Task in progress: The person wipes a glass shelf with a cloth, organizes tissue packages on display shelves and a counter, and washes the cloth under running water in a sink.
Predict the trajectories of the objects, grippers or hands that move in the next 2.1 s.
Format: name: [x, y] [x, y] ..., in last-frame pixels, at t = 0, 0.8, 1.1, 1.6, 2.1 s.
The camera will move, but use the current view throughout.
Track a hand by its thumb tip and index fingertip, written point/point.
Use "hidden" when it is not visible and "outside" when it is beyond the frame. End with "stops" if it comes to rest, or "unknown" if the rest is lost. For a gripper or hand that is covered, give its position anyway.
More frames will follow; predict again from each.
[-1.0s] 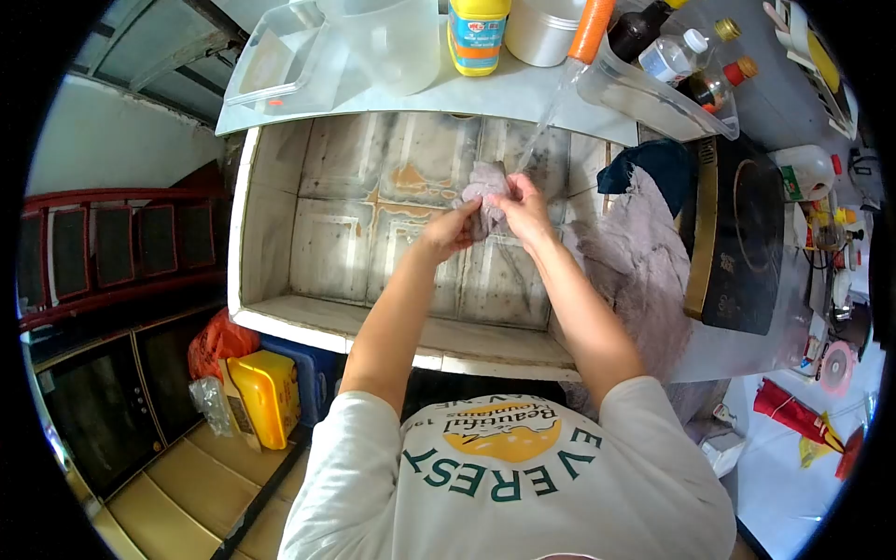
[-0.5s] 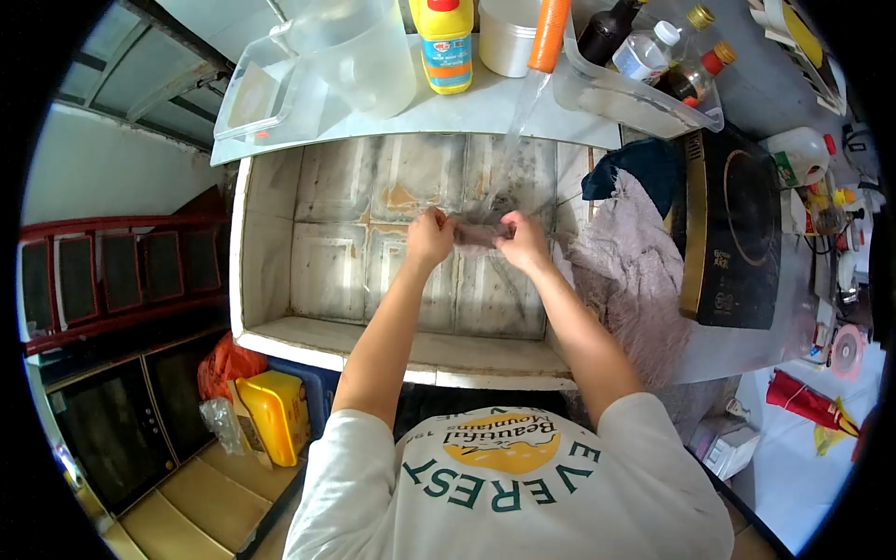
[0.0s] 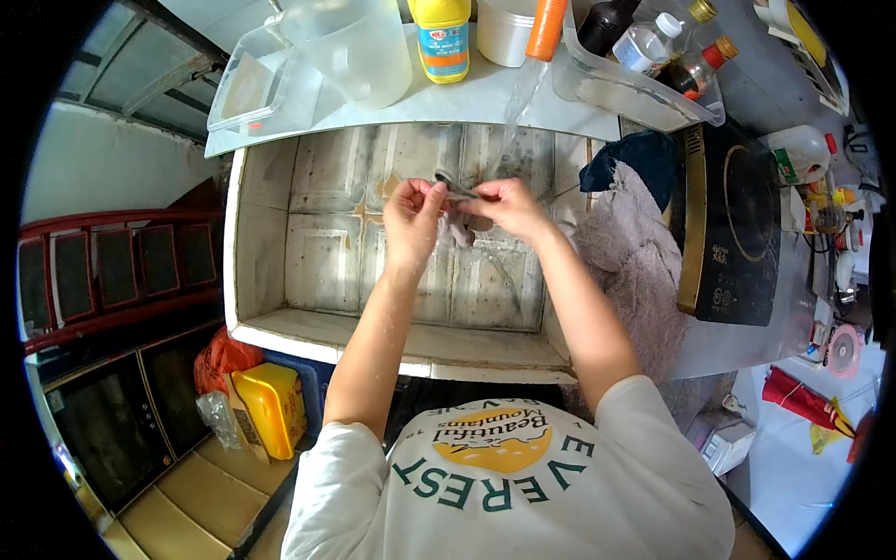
small gray-pink cloth: [461, 210] [482, 209] [470, 192] [456, 182] [455, 206]
left hand: [441, 187]/[436, 192] [489, 212]/[481, 204] [465, 194]/[463, 190] [465, 194]/[457, 172] [396, 237]/[384, 225]
right hand: [465, 205]/[465, 204] [466, 156]/[470, 163] [478, 197]/[478, 167] [472, 213]/[462, 194] [493, 166]/[495, 162]

